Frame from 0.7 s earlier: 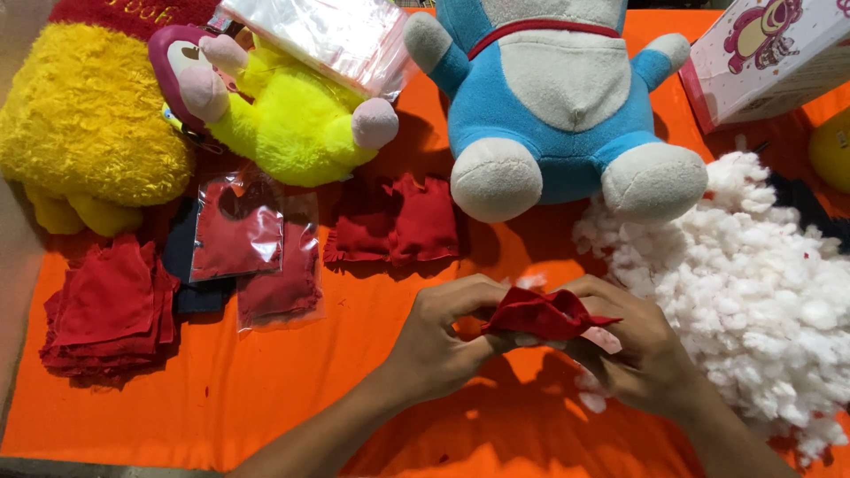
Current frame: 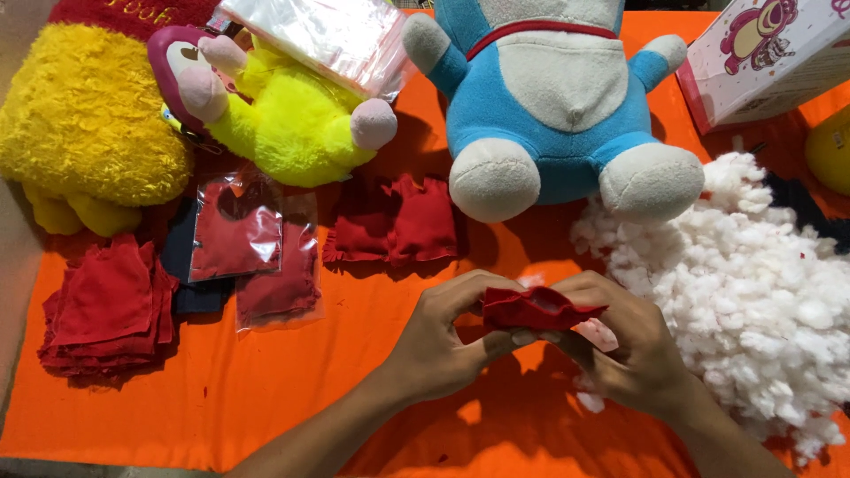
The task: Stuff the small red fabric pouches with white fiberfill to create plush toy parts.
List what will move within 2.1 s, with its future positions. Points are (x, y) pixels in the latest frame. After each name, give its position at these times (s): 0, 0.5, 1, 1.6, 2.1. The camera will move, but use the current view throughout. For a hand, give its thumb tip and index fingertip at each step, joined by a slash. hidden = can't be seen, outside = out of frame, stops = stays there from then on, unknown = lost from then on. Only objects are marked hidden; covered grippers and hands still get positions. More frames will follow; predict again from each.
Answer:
right hand: (549, 335)/(545, 306) (538, 345)/(551, 310) (557, 344)/(561, 307) (542, 342)/(543, 322) (541, 348)/(541, 324)

